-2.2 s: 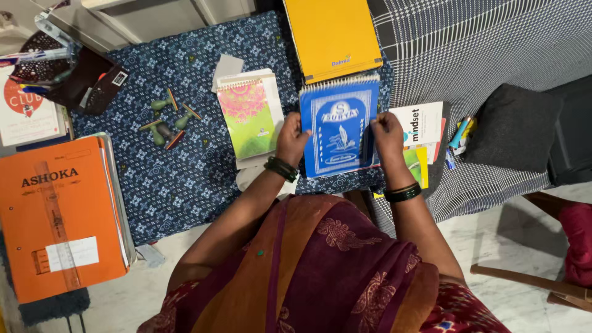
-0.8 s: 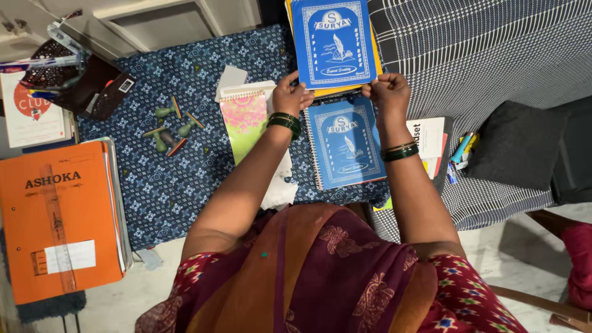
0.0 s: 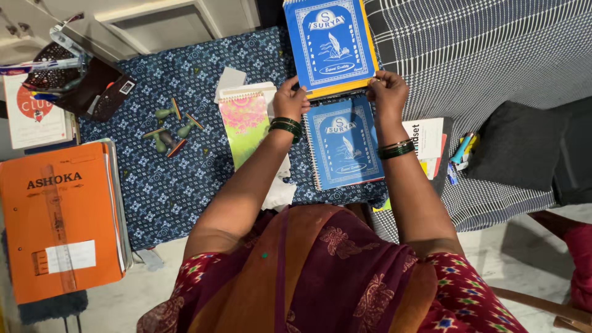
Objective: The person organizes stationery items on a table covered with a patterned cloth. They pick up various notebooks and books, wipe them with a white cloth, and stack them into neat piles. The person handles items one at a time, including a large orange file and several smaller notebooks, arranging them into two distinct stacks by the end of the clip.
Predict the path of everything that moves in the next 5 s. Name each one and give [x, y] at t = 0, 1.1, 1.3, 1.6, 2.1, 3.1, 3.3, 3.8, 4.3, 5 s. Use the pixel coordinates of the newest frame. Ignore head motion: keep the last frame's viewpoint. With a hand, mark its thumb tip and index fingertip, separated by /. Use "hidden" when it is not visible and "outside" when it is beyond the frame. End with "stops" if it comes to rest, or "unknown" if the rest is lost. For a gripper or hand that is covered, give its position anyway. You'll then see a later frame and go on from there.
light blue side-spiral Surya notebook: [344, 143] [345, 143] [350, 145] [361, 141] [359, 91] [331, 31] [328, 28] [330, 45] stops
left hand: [305, 87]/[299, 77] [315, 138]/[306, 126] [330, 140]/[320, 121] [339, 146]/[341, 120] [320, 92]/[312, 66] [308, 51]/[301, 31] [305, 54]/[301, 33] [298, 72]/[284, 59] [311, 131]/[300, 117] [321, 131]/[318, 126]
right hand: [372, 78]/[373, 74] [370, 134]/[376, 127] [367, 134]/[374, 126] [374, 133]/[375, 129] [378, 127]/[377, 114] [365, 66]/[368, 56] [364, 61]/[371, 49] [385, 77]/[390, 68] [377, 130]/[377, 125] [366, 135]/[365, 127]

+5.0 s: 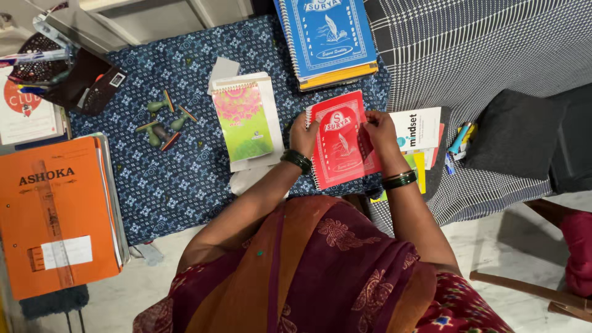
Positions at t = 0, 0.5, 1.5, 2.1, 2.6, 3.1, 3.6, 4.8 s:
red spiral Surya notebook: [341, 140] [345, 115] [339, 71] [333, 49] [331, 28] [330, 18] [325, 14] [330, 16]
left hand: [319, 118]/[315, 114] [320, 90]/[316, 83] [310, 106]/[306, 97] [310, 90]/[300, 79] [312, 80]/[293, 53] [311, 76]/[293, 46] [303, 70]/[287, 50] [300, 52]/[285, 32]
right hand: [364, 124]/[364, 115] [374, 114]/[373, 114] [372, 80]/[384, 66] [362, 93]/[367, 76] [359, 78]/[364, 58] [355, 68]/[361, 47] [352, 57]/[370, 26] [369, 50]/[374, 26]

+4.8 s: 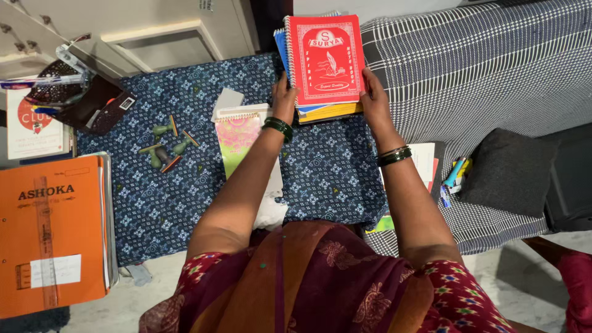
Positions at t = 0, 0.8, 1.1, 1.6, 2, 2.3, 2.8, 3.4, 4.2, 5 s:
green and pink notepad bunched with white pads: [240, 146] [240, 146] [240, 146] [240, 146] [240, 146] [240, 146] [240, 146] [248, 149] [254, 146] [291, 111]
left hand: [298, 88]/[284, 70] [301, 97]/[285, 67] [301, 94]/[291, 66] [298, 87]/[283, 72] [301, 86]/[284, 72] [303, 93]/[283, 74] [251, 121]/[236, 102] [246, 143]/[223, 131] [250, 147]/[244, 134] [285, 110]/[257, 88]
right hand: [361, 91]/[366, 70] [364, 84]/[365, 65] [365, 86]/[366, 66] [351, 107]/[366, 70] [356, 99]/[366, 73] [354, 101]/[368, 71] [317, 133]/[320, 118] [274, 161]/[277, 146] [277, 161]/[284, 140] [317, 133]/[326, 107]

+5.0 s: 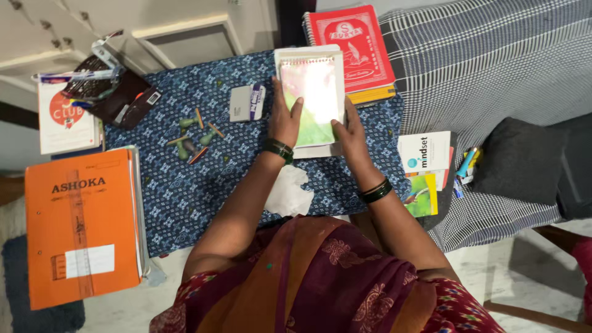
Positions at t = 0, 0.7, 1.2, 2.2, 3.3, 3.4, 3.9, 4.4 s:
green and pink notepad bunched with white pads: [310, 100] [339, 80] [345, 53] [344, 40] [339, 57] stops
white cloth: [290, 192] [290, 192] [290, 192] [290, 192] [290, 192] [279, 199] [282, 156] [267, 161]
left hand: [301, 100]/[274, 79] [327, 98]/[309, 74] [331, 71]/[320, 54] [332, 77]/[322, 55] [264, 148]/[258, 131] [260, 159]/[252, 143] [256, 176]/[251, 164] [239, 172]/[232, 160]
right hand: [333, 123]/[343, 97] [366, 89]/[374, 77] [377, 59]/[377, 58] [375, 47]/[371, 43] [276, 174]/[273, 160] [270, 201]/[263, 180] [290, 145]/[285, 135] [260, 177]/[256, 147]

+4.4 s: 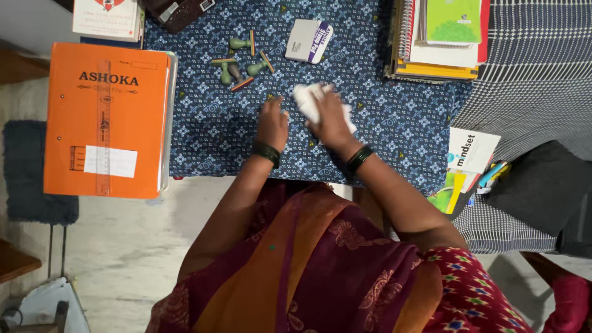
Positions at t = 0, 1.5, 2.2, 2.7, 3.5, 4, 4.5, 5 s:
white cloth: [319, 107] [429, 148] [321, 135] [281, 107] stops
white Mindset book: [472, 151] [472, 151] [472, 151] [472, 151] [472, 151] [472, 151] [472, 151] [460, 145]
left hand: [286, 112]/[282, 97] [324, 149]/[321, 123] [322, 119]/[325, 106] [360, 126]/[367, 109] [400, 154]/[410, 141] [424, 146]/[443, 126] [445, 143]/[461, 122] [447, 144]/[457, 122]
right hand: [306, 124]/[312, 89] [436, 154]/[440, 148] [371, 152]/[381, 138] [373, 159]/[384, 140] [403, 158]/[413, 142] [433, 148]/[442, 128] [453, 140]/[459, 126] [443, 136]/[448, 121]

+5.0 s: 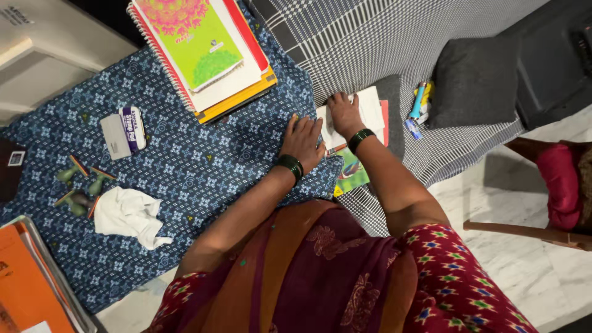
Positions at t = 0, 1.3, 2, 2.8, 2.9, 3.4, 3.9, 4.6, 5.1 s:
white Mindset book: [352, 117] [342, 115] [247, 183] [187, 205] [186, 211] [182, 214] stops
left hand: [323, 143]/[319, 117] [327, 134]/[318, 104] [244, 172]/[208, 159] [211, 192]/[197, 179] [225, 188]/[215, 175] [283, 173]/[279, 152] [322, 158]/[325, 140] [332, 150]/[335, 142] [336, 148]/[336, 143]
right hand: [335, 116]/[331, 100] [343, 99]/[351, 86] [242, 156]/[245, 140] [210, 176]/[208, 159] [223, 172]/[213, 159] [279, 154]/[274, 144] [324, 144]/[321, 134] [362, 139]/[360, 130] [360, 118]/[357, 110]

